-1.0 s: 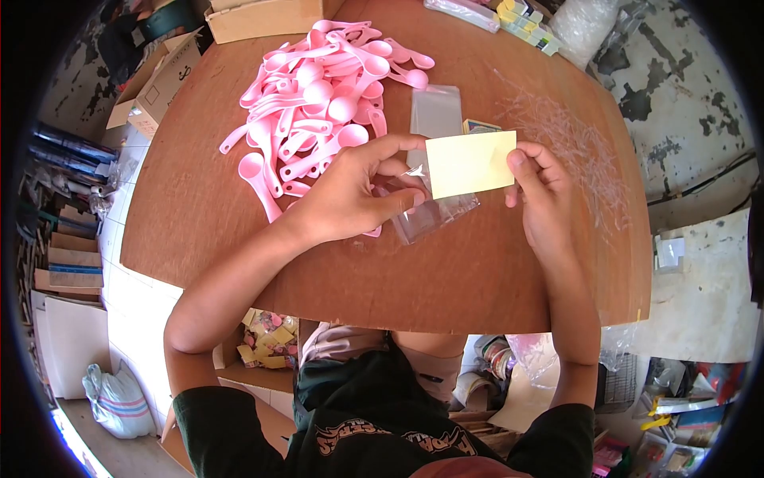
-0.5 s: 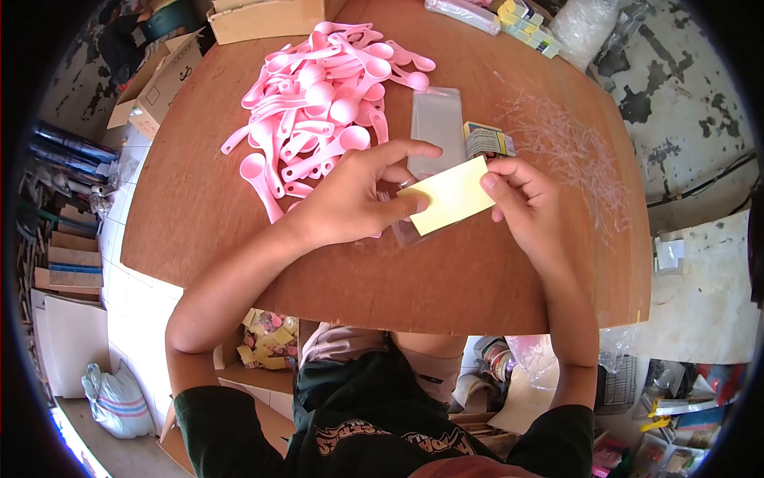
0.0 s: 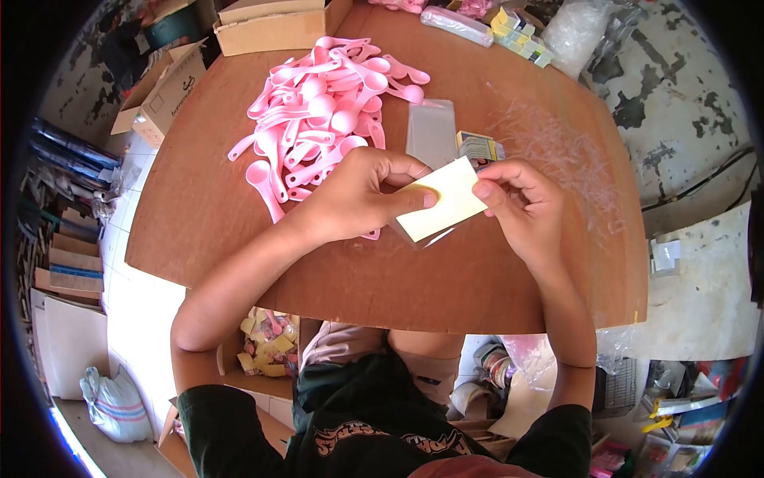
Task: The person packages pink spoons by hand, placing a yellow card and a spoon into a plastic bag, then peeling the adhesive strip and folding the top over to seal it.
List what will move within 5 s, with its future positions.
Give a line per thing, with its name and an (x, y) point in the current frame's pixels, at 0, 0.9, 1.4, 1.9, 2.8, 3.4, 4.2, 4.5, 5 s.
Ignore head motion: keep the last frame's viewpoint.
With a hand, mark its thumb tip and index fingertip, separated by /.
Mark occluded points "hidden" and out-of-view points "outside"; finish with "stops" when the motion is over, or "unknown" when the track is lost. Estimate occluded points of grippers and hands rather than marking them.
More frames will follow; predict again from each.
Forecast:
yellow card: (439, 200) (431, 255) (408, 245) (413, 231) (418, 234) (412, 234) (417, 262) (419, 276) (407, 278)
clear plastic bag: (437, 225) (457, 221) (428, 224) (432, 203) (440, 206) (433, 206) (469, 103) (437, 231) (427, 245)
pink plastic spoon: (405, 71) (405, 71) (405, 71) (400, 67) (518, 123) (454, 160) (460, 103) (419, 226) (419, 239)
left hand: (434, 199)/(438, 193) (488, 216)/(493, 190) (433, 225)/(437, 191) (438, 210)/(441, 178) (441, 220)/(440, 189) (430, 186)/(436, 180) (394, 162)/(398, 132) (406, 169)/(431, 157) (423, 194)/(437, 183)
right hand: (478, 184)/(479, 178) (472, 241)/(465, 229) (446, 99)/(443, 94) (413, 74)/(415, 69) (527, 122)/(558, 72) (476, 142)/(481, 108) (500, 99)/(489, 80) (471, 160)/(456, 149) (462, 193)/(453, 180)

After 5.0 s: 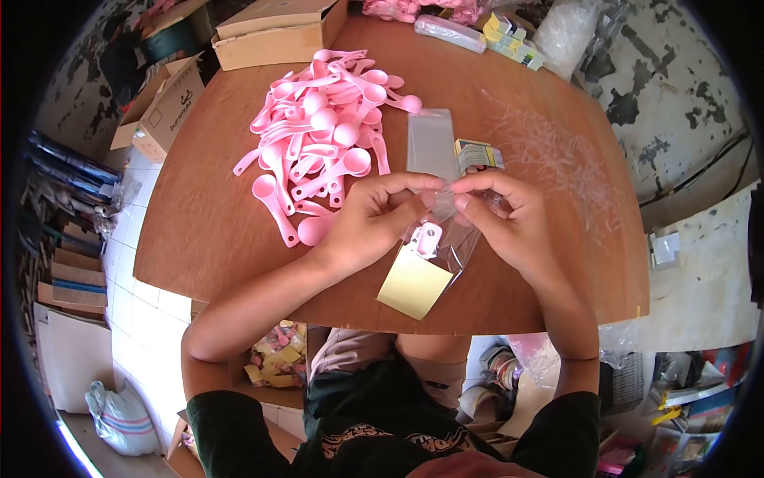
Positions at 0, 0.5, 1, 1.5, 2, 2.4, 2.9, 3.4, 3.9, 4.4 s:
yellow card: (414, 283) (416, 288) (418, 296) (419, 294) (426, 277) (429, 269) (430, 265) (431, 255) (449, 237) (437, 240)
clear plastic bag: (432, 251) (433, 256) (432, 265) (451, 254) (443, 234) (444, 228) (447, 221) (443, 217) (450, 207) (441, 211)
pink plastic spoon: (425, 245) (430, 249) (436, 253) (435, 258) (436, 238) (439, 232) (438, 230) (438, 227) (445, 210) (438, 204)
thin adhesive backing strip: hidden hidden (452, 196) (486, 195) (563, 152) (562, 143) (559, 131) hidden hidden hidden
left hand: (426, 202)/(439, 191) (430, 209)/(442, 192) (428, 234)/(445, 198) (424, 232)/(450, 202) (422, 208)/(439, 170) (418, 207)/(437, 168) (412, 204)/(430, 162) (418, 205)/(424, 155) (442, 223)/(436, 157) (433, 201)/(434, 172)
right hand: (463, 200)/(454, 188) (458, 201)/(463, 191) (459, 208)/(463, 203) (490, 181)/(489, 182) (565, 147)/(564, 137) (484, 195)/(475, 178) (560, 126)/(562, 124) (464, 198)/(454, 181) (470, 178)/(466, 178) (470, 200)/(464, 190)

